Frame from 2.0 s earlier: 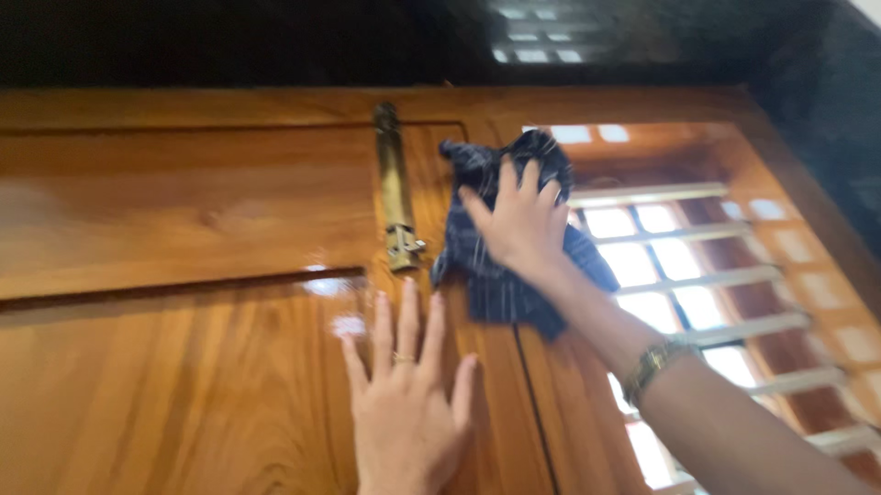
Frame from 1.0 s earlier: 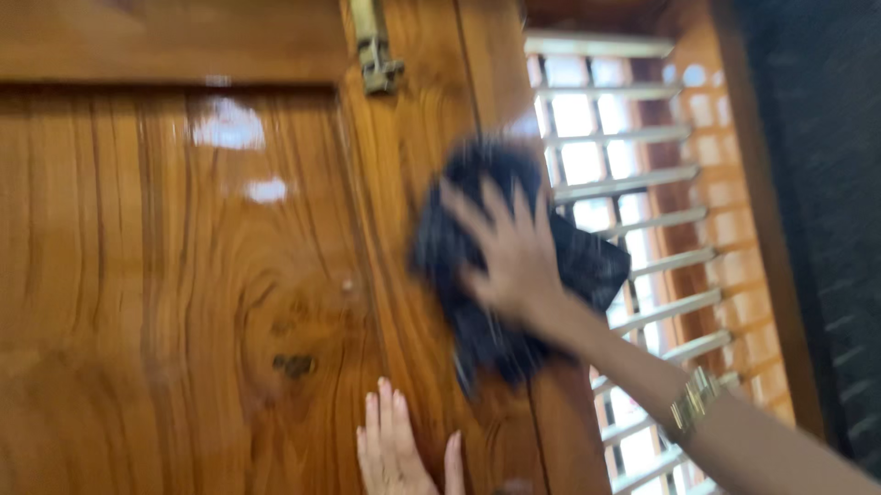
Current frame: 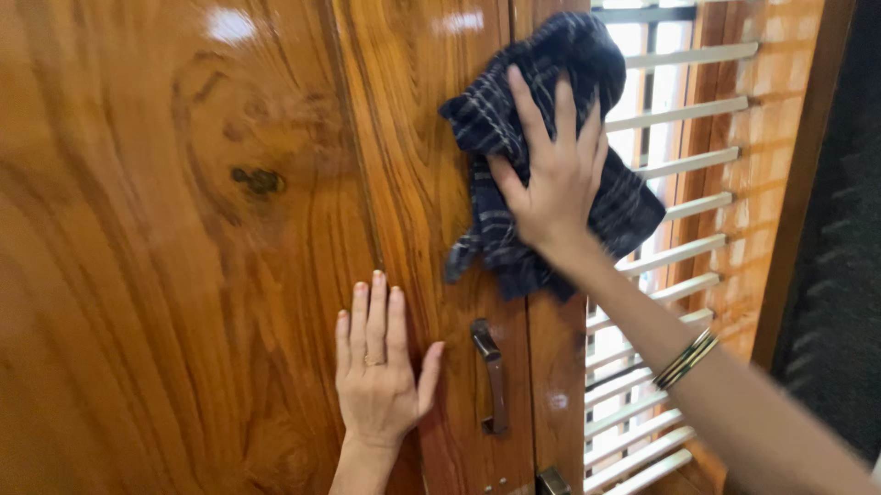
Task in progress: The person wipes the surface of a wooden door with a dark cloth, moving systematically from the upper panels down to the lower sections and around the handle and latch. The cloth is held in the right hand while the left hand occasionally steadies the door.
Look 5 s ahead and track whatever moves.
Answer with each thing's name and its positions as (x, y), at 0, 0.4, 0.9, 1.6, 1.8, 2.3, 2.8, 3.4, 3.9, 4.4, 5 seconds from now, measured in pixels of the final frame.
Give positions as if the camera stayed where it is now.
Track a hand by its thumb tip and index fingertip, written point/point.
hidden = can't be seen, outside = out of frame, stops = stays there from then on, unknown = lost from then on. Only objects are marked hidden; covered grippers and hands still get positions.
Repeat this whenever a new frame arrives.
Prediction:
dark blue checked cloth: (548, 158) (557, 399) (560, 327) (494, 351) (500, 377) (441, 402) (425, 461) (437, 372) (322, 364) outside outside
left hand: (437, 342)/(392, 294) (433, 343)/(396, 302) (436, 344)/(404, 305) (418, 357)/(404, 303) (419, 359)/(403, 306) (398, 388)/(374, 336) (290, 417)/(263, 373) (321, 422)/(297, 382) outside/(207, 431) outside/(187, 465) outside
right hand: (489, 160)/(519, 85) (537, 417)/(529, 365) (531, 338)/(530, 284) (453, 353)/(454, 307) (473, 383)/(472, 347) (448, 424)/(468, 352) (392, 476)/(398, 415) (409, 388)/(421, 323) (318, 398)/(329, 332) outside outside

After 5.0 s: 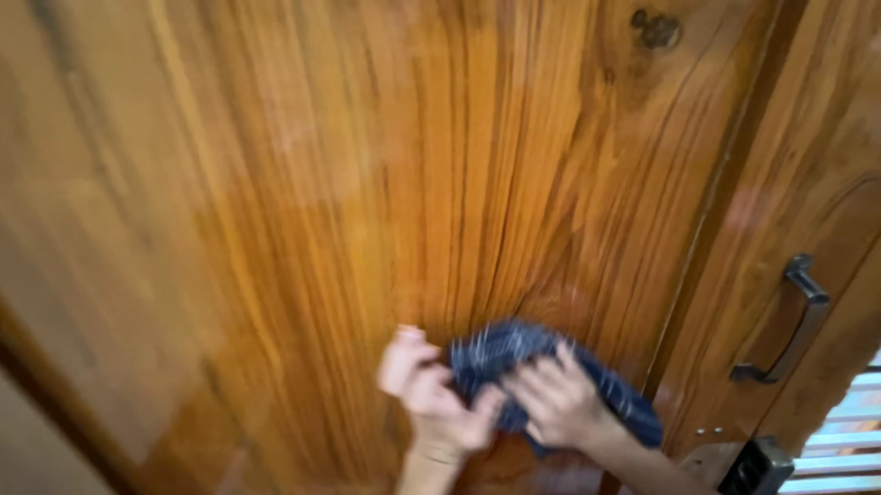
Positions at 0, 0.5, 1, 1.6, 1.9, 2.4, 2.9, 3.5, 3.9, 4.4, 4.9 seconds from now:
dark blue checked cloth: (540, 381) (461, 231) (355, 307) (277, 407) (144, 269) (101, 362) (26, 479) (10, 427) outside outside outside
left hand: (509, 383)/(443, 353) (261, 358)/(177, 322) (168, 375)/(116, 329) (47, 410)/outside (10, 403)/outside outside outside outside outside outside outside
right hand: (509, 403)/(505, 366) (408, 240)/(417, 169) (332, 305)/(311, 260) (278, 398)/(235, 377) (113, 272)/(106, 213) (85, 330)/(39, 314) outside outside outside outside outside

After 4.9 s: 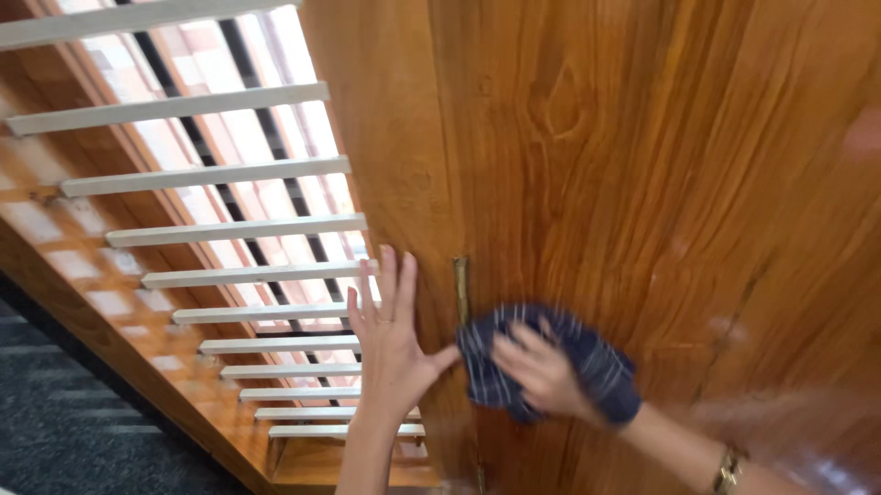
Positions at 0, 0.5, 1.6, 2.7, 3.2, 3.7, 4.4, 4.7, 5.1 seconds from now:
dark blue checked cloth: (544, 362) (564, 300) (524, 332) (481, 387) (516, 447) (521, 455) (485, 415) (487, 380) (532, 438)
left hand: (465, 351)/(404, 258) (464, 364)/(417, 275) (444, 368)/(409, 291) (337, 357)/(353, 339) (395, 393)/(404, 387) (399, 395)/(408, 390) (411, 383)/(414, 374) (411, 380)/(411, 369) (457, 381)/(438, 347)
right hand: (507, 368)/(483, 345) (533, 300)/(508, 273) (501, 351)/(491, 311) (457, 387)/(450, 354) (460, 429)/(450, 426) (498, 458)/(481, 461) (474, 430)/(456, 417) (477, 403)/(463, 389) (507, 454)/(482, 441)

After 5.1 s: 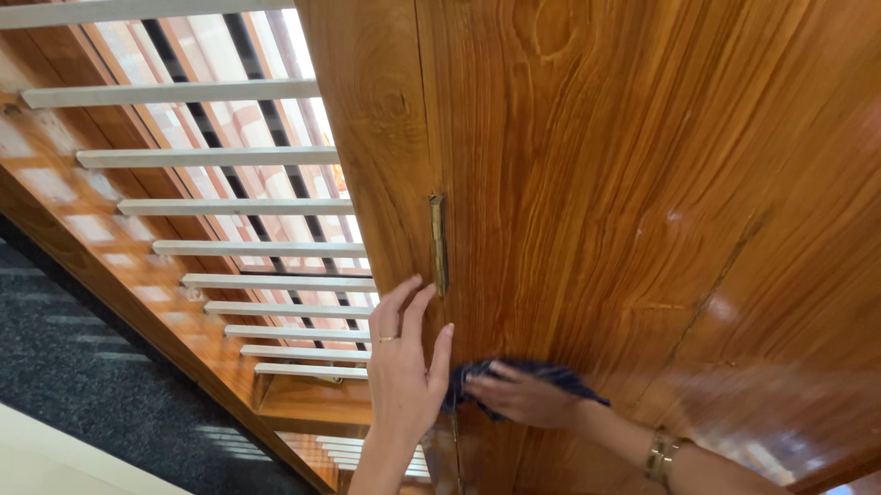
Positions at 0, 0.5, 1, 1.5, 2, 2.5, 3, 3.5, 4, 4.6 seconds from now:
dark blue checked cloth: (520, 386) (550, 372) (640, 268) (663, 334) (687, 412) (754, 333) outside outside outside outside
left hand: (447, 322)/(429, 286) (501, 320)/(455, 259) (540, 354)/(531, 273) (556, 364)/(523, 281) (564, 360)/(526, 284) (569, 351)/(540, 279) (568, 358)/(523, 280) (683, 356)/(641, 286) outside outside
right hand: (494, 401)/(470, 387) (528, 383)/(503, 369) (631, 293)/(625, 261) (643, 340)/(627, 326) (660, 427)/(630, 415) (742, 351)/(719, 341) outside/(876, 280) (866, 423)/(821, 410) outside outside

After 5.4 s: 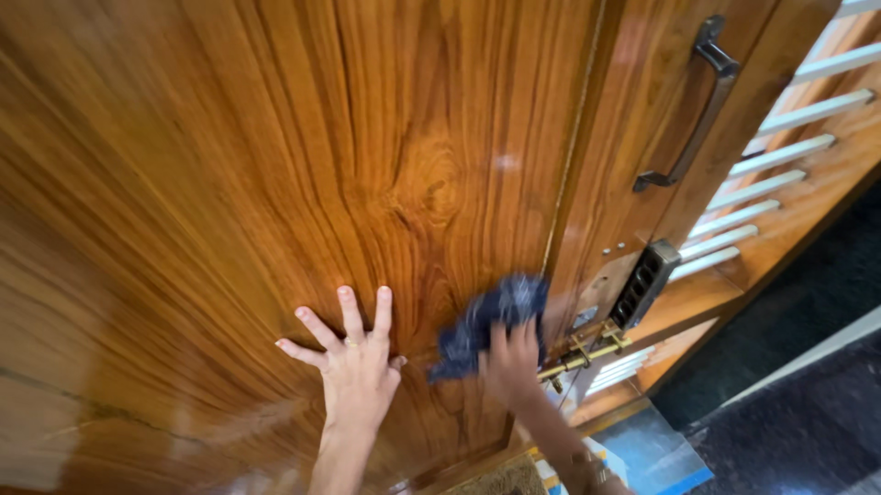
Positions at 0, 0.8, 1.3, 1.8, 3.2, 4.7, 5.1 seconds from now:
dark blue checked cloth: (496, 327) (605, 311) (589, 306) (705, 293) (599, 365) outside outside
left hand: (400, 359)/(383, 292) (502, 336)/(528, 272) (485, 336)/(516, 278) (490, 341)/(512, 275) (493, 342)/(510, 277) outside outside
right hand: (478, 347)/(497, 312) (575, 321)/(598, 287) (551, 327)/(587, 289) (681, 323)/(702, 281) (608, 341)/(621, 336) outside outside

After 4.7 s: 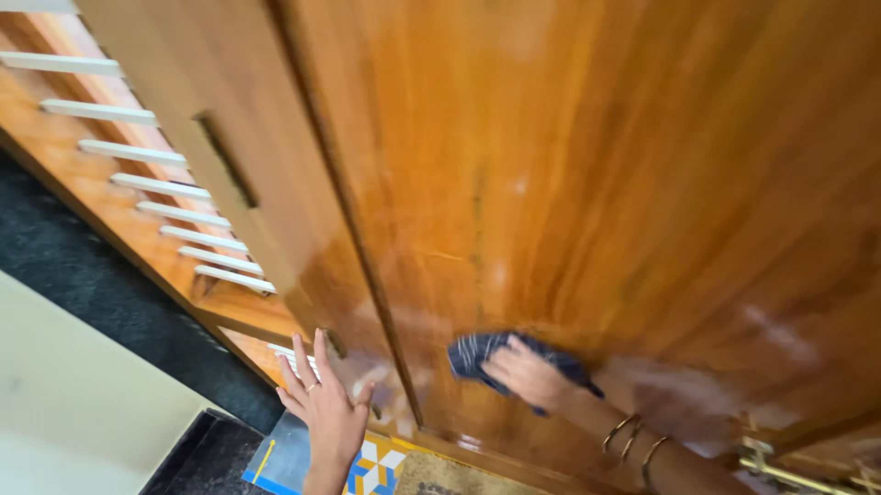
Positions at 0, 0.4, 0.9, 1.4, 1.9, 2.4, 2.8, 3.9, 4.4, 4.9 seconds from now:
dark blue checked cloth: (516, 366) (395, 249) (328, 237) (349, 337) (323, 343) (303, 305) (346, 274) outside outside outside
left hand: (376, 384)/(320, 334) (311, 372)/(261, 319) (287, 346)/(241, 298) (249, 350)/(214, 306) (229, 368)/(218, 320) (245, 368)/(248, 331) (254, 330)/(215, 286) outside (107, 63)/outside outside
right hand: (506, 375)/(481, 356) (387, 264)/(371, 237) (339, 262)/(309, 233) (333, 338)/(316, 324) (313, 348)/(292, 330) (308, 320)/(292, 302) (337, 299)/(339, 271) outside outside outside

